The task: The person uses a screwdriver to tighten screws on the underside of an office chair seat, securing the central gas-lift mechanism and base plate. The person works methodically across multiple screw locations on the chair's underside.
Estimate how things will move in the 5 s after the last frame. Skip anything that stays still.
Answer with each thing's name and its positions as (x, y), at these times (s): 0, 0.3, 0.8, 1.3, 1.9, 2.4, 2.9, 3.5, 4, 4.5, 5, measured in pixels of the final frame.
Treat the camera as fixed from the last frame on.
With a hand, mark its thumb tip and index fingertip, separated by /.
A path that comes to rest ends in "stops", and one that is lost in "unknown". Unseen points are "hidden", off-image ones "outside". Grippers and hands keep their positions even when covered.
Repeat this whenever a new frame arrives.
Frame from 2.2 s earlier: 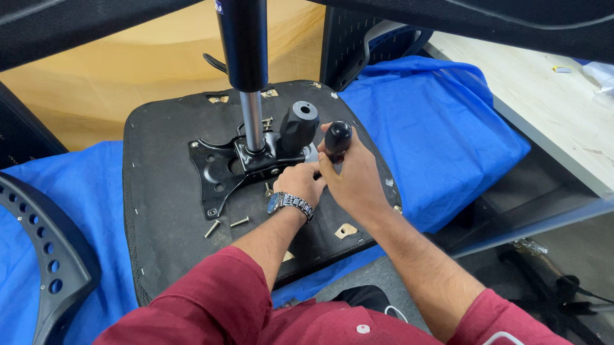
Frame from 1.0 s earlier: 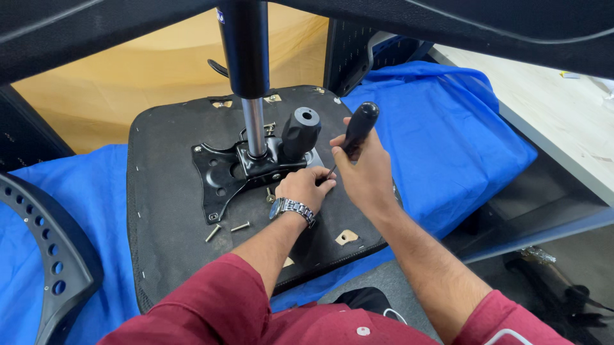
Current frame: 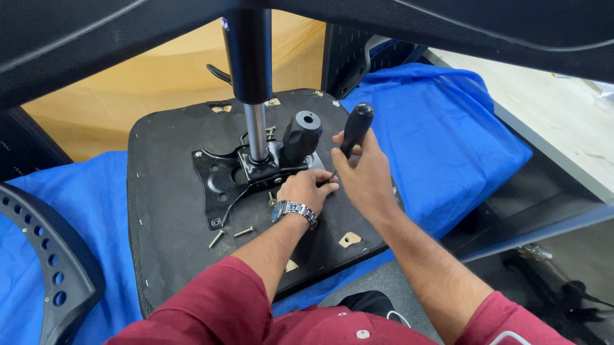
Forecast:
right hand: (335, 151)/(345, 134) (338, 155)/(344, 130) (337, 151)/(343, 126) (335, 149)/(339, 128) (328, 148)/(339, 139) (327, 150)/(338, 136) (329, 153)/(339, 139) (332, 143)/(341, 131) (339, 146)/(344, 126) (336, 143)/(344, 121) (329, 151)/(342, 128)

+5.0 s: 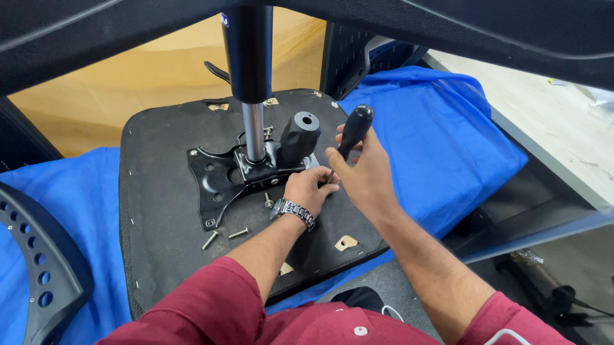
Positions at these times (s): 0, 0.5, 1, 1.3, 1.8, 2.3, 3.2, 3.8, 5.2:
black-handled screwdriver: (352, 135) (338, 136) (350, 138) (356, 134) (354, 136) (355, 137) (349, 131) (357, 131) (369, 138)
right hand: (331, 154)/(344, 131) (323, 153)/(336, 140) (329, 151)/(340, 135) (337, 148)/(348, 120) (337, 154)/(345, 126) (336, 154)/(344, 127) (336, 149)/(342, 130) (341, 142)/(351, 130) (351, 148)/(368, 126)

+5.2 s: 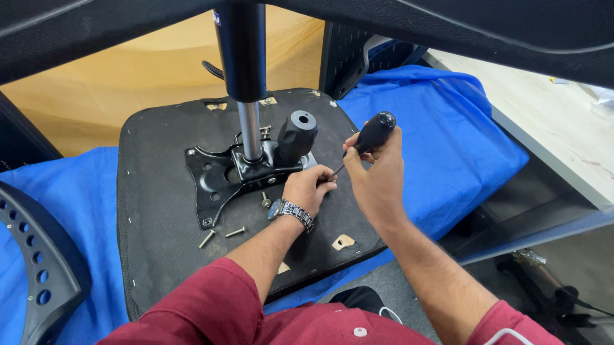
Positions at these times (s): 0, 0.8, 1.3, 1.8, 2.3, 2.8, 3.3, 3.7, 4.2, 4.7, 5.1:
black-handled screwdriver: (368, 138) (363, 140) (360, 139) (358, 143) (350, 135) (358, 137) (373, 132) (374, 153) (383, 194) (421, 184) (444, 184)
short silver screw: hidden hidden hidden hidden hidden hidden (326, 185) (294, 207) (279, 209) (283, 204) (283, 204)
left hand: (335, 184)/(333, 176) (335, 185)/(334, 177) (333, 185)/(335, 177) (331, 188)/(337, 180) (333, 188)/(330, 185) (334, 187)/(333, 180) (329, 193)/(325, 181) (303, 214)/(297, 201) (283, 216)/(279, 204) (312, 227)/(314, 224) (358, 221)/(361, 216)
right hand: (351, 148)/(367, 126) (343, 150)/(359, 123) (340, 154)/(352, 130) (335, 156)/(345, 137) (331, 157)/(340, 140) (332, 146)/(342, 128) (347, 131)/(351, 122) (360, 141)/(356, 144) (370, 191)/(367, 193) (408, 174)/(404, 178) (424, 177)/(424, 176)

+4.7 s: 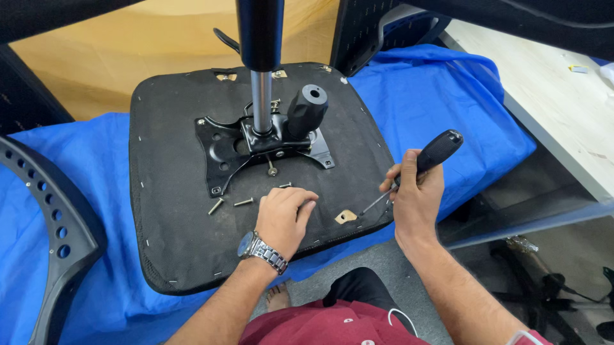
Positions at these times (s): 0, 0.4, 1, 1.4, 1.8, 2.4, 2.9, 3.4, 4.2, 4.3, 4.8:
black-handled screwdriver: (422, 164) (445, 164) (443, 161) (458, 158) (450, 154) (453, 149) (441, 142) (446, 136) (430, 139) (437, 136) (426, 139)
left hand: (312, 204)/(314, 201) (357, 201)/(361, 196) (385, 193)/(393, 187) (386, 196)/(395, 190) (387, 193)/(394, 185) (395, 188)/(398, 187) (403, 191)/(405, 183) (405, 190)/(404, 182) (403, 198)/(402, 190) (405, 197)/(401, 190) (411, 199)/(404, 193)
right hand: (410, 153)/(405, 158) (426, 157)/(425, 156) (425, 155)/(429, 151) (440, 150)/(443, 147) (432, 148)/(435, 145) (433, 148)/(434, 142) (424, 156)/(427, 140) (433, 156)/(430, 137) (430, 160)/(416, 136) (431, 155)/(421, 133) (422, 164)/(417, 143)

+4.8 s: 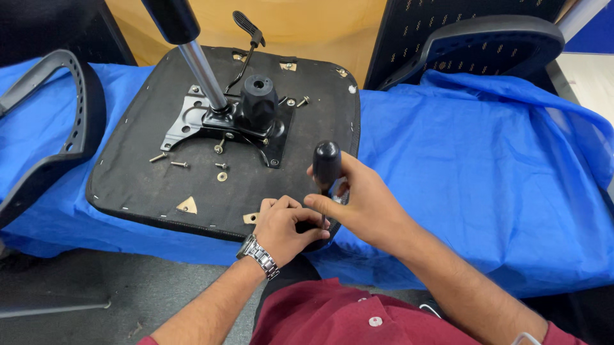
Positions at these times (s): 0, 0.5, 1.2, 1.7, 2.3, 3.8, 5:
right hand: (312, 201)/(317, 175) (310, 205)/(312, 179) (324, 203)/(308, 169) (321, 199)/(308, 171) (315, 210)/(311, 184) (325, 205)/(321, 179) (320, 210)/(316, 179)

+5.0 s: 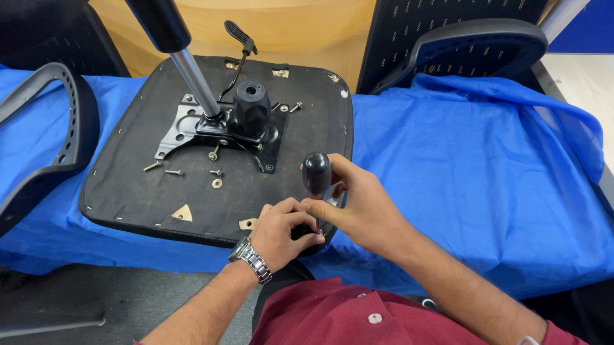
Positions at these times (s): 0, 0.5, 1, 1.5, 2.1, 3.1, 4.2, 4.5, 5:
black-handled screwdriver: (317, 181) (328, 177) (320, 178) (317, 178) (332, 171) (331, 173) (320, 172) stops
right hand: (308, 206)/(312, 177) (307, 204)/(313, 167) (310, 204)/(313, 177) (309, 204)/(311, 168) (325, 194)/(316, 158) (311, 198)/(314, 170) (306, 195)/(315, 162) (312, 194)/(313, 167) (319, 193)/(313, 157)

